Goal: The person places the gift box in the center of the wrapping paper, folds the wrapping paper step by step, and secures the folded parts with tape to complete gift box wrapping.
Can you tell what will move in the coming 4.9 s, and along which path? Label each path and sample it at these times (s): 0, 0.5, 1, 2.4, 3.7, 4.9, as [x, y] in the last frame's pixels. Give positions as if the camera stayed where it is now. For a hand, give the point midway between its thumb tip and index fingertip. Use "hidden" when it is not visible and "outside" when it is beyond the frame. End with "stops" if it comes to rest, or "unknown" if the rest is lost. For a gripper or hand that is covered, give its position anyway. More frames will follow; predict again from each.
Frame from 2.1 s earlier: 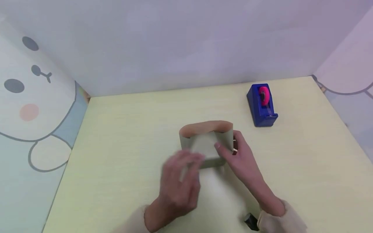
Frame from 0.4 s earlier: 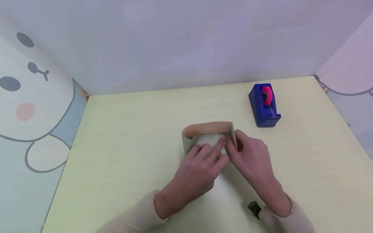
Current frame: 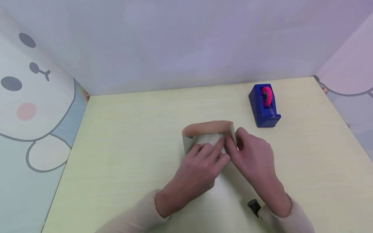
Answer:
left hand: [216, 160] [218, 159] [222, 154] stops
right hand: [235, 144] [234, 143] [237, 158] [238, 146] [235, 140] [235, 139]

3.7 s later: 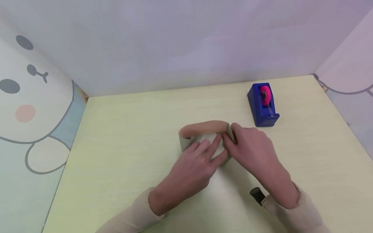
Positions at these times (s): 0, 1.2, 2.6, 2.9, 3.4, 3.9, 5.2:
right hand: [232, 141] [232, 140] [235, 160] [234, 155] [231, 133] [233, 148] [239, 171]

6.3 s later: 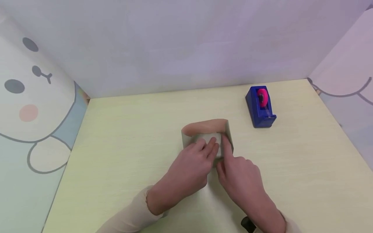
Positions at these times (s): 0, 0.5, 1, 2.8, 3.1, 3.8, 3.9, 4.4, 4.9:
left hand: [211, 154] [212, 154] [212, 152] [209, 155] [184, 156] [194, 140] stops
right hand: [224, 149] [225, 147] [225, 145] [220, 155] [217, 155] [232, 148] [234, 152] [235, 135] [216, 143]

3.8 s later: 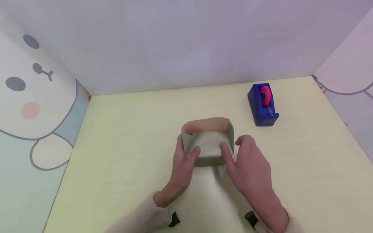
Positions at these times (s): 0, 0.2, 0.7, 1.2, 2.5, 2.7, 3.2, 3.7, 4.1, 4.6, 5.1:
left hand: [195, 139] [195, 139] [196, 139] [195, 139] [185, 160] [187, 158] [186, 156] [185, 154] [186, 155] [184, 151] [185, 140]
right hand: [233, 148] [235, 151] [237, 134] [217, 142] [204, 146] [203, 145] [202, 149] [201, 147] stops

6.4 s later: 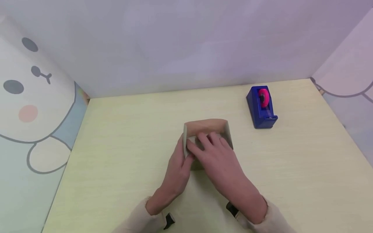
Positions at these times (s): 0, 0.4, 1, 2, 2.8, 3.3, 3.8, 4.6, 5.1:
left hand: [190, 141] [188, 139] [190, 140] [190, 140] [192, 141] [191, 145] [190, 153] [207, 156] [209, 153]
right hand: [195, 149] [197, 148] [195, 147] [197, 148] [219, 164] [222, 167] [222, 166] [220, 156] [231, 144]

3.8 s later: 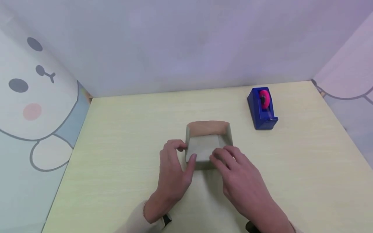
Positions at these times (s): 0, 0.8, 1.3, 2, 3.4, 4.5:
left hand: [190, 152] [207, 155] [209, 153] [211, 150] [212, 152] [215, 154]
right hand: [222, 166] [220, 156] [231, 144] [223, 149] [239, 157] [235, 146]

